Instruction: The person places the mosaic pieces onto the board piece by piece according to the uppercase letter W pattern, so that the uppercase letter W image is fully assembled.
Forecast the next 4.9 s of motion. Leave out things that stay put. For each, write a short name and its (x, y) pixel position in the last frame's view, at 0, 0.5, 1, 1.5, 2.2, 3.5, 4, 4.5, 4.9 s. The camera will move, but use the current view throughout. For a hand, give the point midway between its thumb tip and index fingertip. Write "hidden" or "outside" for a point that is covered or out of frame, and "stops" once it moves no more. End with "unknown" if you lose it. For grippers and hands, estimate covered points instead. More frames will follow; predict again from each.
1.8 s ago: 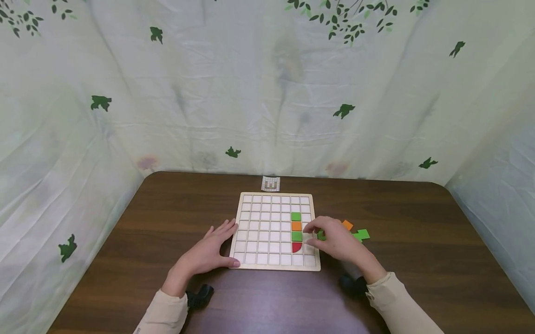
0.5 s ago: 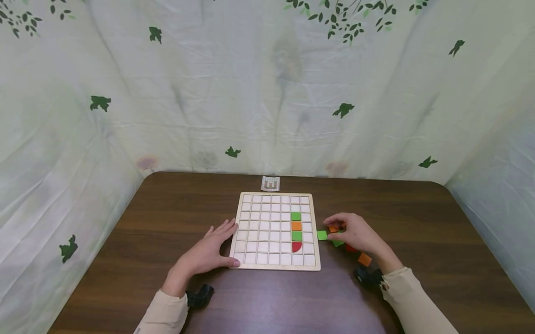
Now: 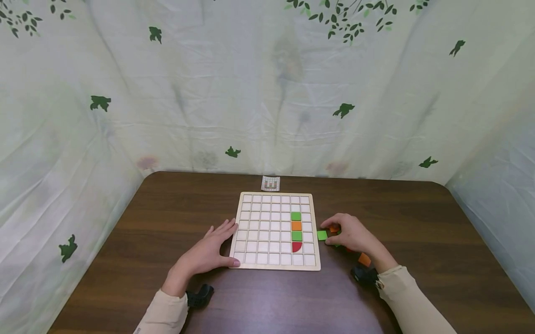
green square mosaic tile: (322, 236) (322, 235) (322, 233) (314, 231) (298, 237) (288, 247) stops
right hand: (315, 235) (314, 235) (315, 233) (306, 232) (292, 239) (280, 248) (278, 249) (279, 248) (291, 239)

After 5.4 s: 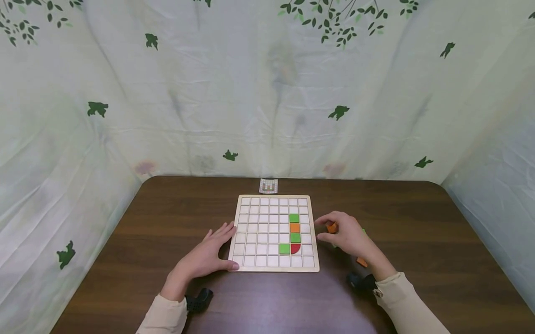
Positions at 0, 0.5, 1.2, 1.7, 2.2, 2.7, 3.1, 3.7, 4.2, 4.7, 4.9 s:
orange square mosaic tile: (332, 228) (332, 228) (331, 228) (330, 226) (328, 225) (322, 224) (316, 225) (305, 229) (297, 234) (289, 240) (285, 243)
right hand: (309, 231) (319, 223) (321, 228) (320, 227) (321, 226) (315, 226) (309, 227) (299, 231) (290, 236) (281, 243) (278, 245)

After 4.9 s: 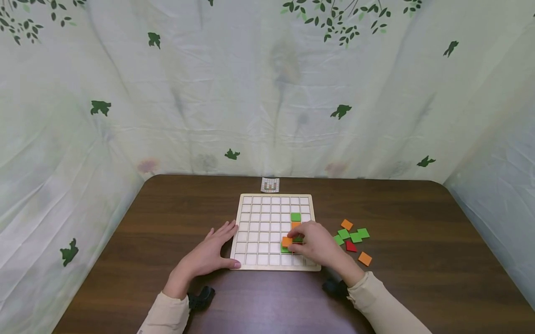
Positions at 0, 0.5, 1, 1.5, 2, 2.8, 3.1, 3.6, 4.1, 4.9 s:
orange square mosaic tile: (287, 242) (281, 245) (277, 247) stops
right hand: (280, 244) (273, 247) (270, 247) (267, 248) (269, 246) (300, 233) (313, 231) (324, 231) (328, 238) (329, 240)

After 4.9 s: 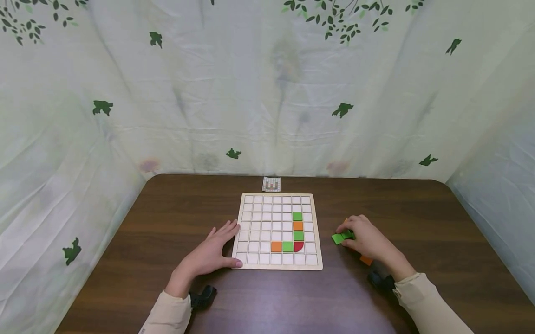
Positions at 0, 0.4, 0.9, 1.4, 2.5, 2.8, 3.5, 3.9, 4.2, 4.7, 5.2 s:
green square mosaic tile: (338, 238) (335, 234) (334, 233) (326, 233) (305, 232) (299, 232) (287, 234) (282, 235) (280, 236) stops
right hand: (331, 239) (329, 235) (327, 233) (320, 235) (299, 234) (292, 234) (279, 236) (275, 237) (272, 237) stops

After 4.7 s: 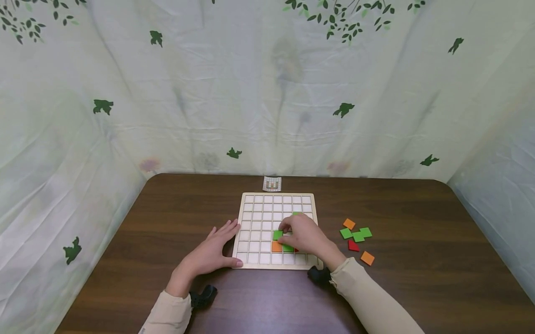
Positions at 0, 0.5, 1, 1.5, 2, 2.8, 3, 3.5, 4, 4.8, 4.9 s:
right hand: (270, 236) (269, 236) (279, 230) (301, 223) (321, 219) (338, 219) (341, 220) (342, 223) (341, 223) (337, 219) (336, 218)

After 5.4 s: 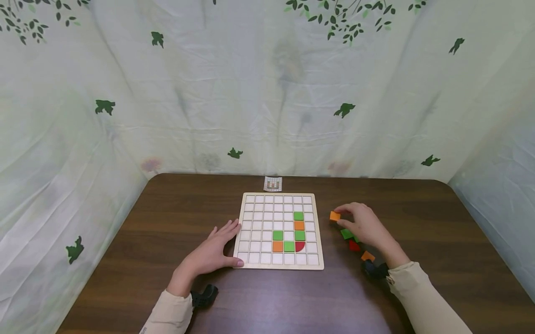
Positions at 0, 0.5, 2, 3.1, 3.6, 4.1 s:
orange square mosaic tile: (335, 216) (322, 217) (284, 219) (279, 225) stops
right hand: (328, 217) (315, 218) (277, 220) (272, 224) (271, 224) (275, 222)

